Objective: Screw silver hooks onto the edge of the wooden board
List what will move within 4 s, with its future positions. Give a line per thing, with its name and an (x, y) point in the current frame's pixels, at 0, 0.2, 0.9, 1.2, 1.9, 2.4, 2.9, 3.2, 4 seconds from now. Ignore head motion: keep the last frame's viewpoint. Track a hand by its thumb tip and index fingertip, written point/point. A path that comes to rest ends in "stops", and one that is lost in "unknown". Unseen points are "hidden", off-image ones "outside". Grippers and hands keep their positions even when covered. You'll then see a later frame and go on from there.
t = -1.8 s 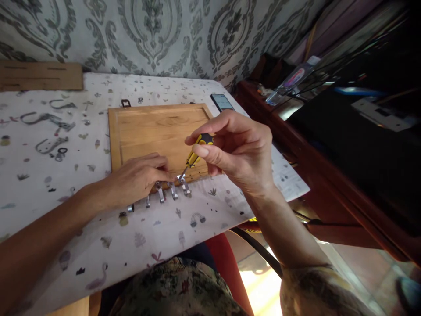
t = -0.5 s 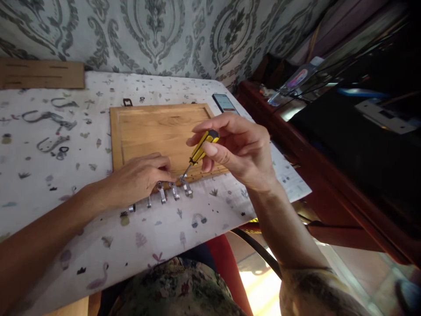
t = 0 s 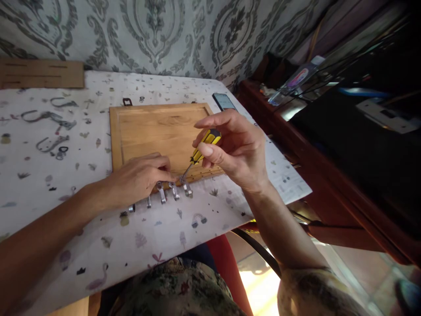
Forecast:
yellow and black screwdriver: (201, 150) (200, 150) (205, 152) (204, 153) (209, 154) (209, 158) (206, 158) (208, 159) (210, 152)
left hand: (173, 183)/(177, 188) (173, 182)/(175, 189) (170, 180)/(178, 187) (173, 183)/(178, 187) (171, 180)/(178, 186) (166, 176)/(178, 186) (169, 180)/(178, 187) (165, 177)/(179, 186) (172, 181)/(177, 188)
right hand: (193, 149)/(196, 130) (197, 146)/(198, 132) (197, 152)/(200, 137) (195, 154)/(198, 140) (208, 152)/(207, 134) (201, 161)/(211, 143) (206, 163)/(209, 140) (203, 159)/(215, 146) (211, 146)/(225, 139)

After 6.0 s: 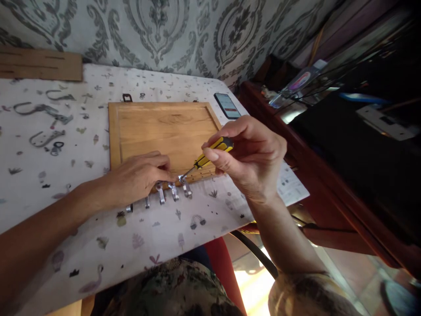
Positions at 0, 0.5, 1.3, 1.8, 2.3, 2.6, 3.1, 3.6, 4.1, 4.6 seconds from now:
yellow and black screwdriver: (207, 156) (205, 156) (207, 158) (205, 157) (206, 157) (207, 158) (205, 158) (215, 166) (214, 165) (204, 162)
right hand: (196, 158)/(214, 150) (191, 157)/(208, 150) (206, 155)/(206, 141) (195, 161)/(204, 148) (195, 158)/(207, 154) (203, 159)/(201, 150) (190, 157)/(205, 155) (212, 154)/(218, 157) (211, 149)/(216, 158) (207, 159)/(201, 145)

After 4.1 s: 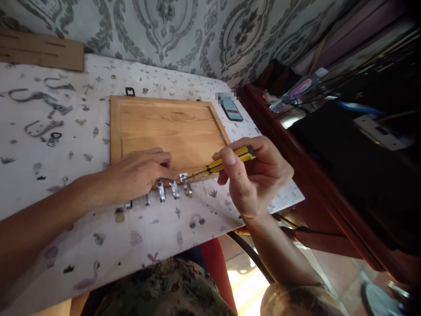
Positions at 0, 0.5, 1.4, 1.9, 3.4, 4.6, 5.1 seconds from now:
yellow and black screwdriver: (220, 163) (212, 160) (215, 160) (214, 162) (211, 161) (210, 161) (207, 161)
right hand: (218, 148)/(222, 156) (215, 156)/(209, 142) (216, 158)/(233, 146) (213, 160)/(230, 154) (201, 159)/(223, 151) (205, 157)/(211, 155) (202, 159)/(210, 159)

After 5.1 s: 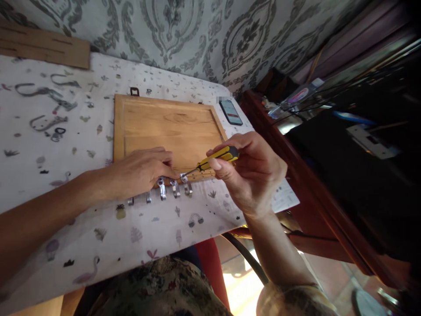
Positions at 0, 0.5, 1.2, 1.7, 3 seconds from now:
yellow and black screwdriver: (210, 161) (233, 157) (225, 161) (225, 160) (221, 151)
left hand: (162, 172)/(178, 182) (160, 172)/(178, 183) (162, 171)/(180, 180) (162, 171)/(180, 180) (149, 162)/(168, 172)
right hand: (206, 158)/(213, 159) (253, 147)/(247, 149) (234, 152)/(233, 156) (226, 150)/(231, 153) (244, 133)/(235, 141)

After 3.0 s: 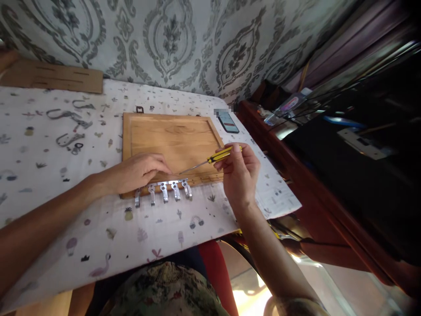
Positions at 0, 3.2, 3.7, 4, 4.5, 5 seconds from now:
yellow and black screwdriver: (214, 158) hidden (195, 167) (200, 165) (208, 162) (208, 162)
silver metal hook: (81, 122) hidden (160, 174) (160, 168) (183, 146) (188, 147)
left hand: (153, 169)/(170, 178) (180, 166)/(193, 157) (174, 166)/(191, 158) (172, 161)/(190, 156) (99, 111)/(112, 115) (70, 142)/(62, 139)

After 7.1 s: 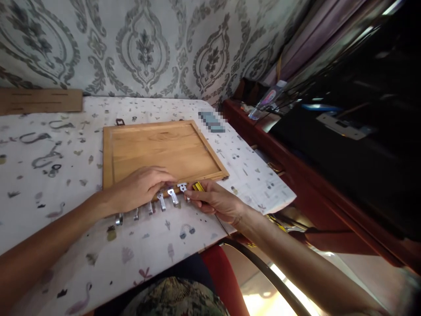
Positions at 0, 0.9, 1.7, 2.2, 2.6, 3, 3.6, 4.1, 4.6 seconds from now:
left hand: (163, 180)/(177, 186) (165, 184)/(175, 195) (166, 184)/(171, 196) (162, 186)/(170, 197) (162, 188)/(168, 198) (160, 191)/(169, 198) (157, 196)/(173, 196) stops

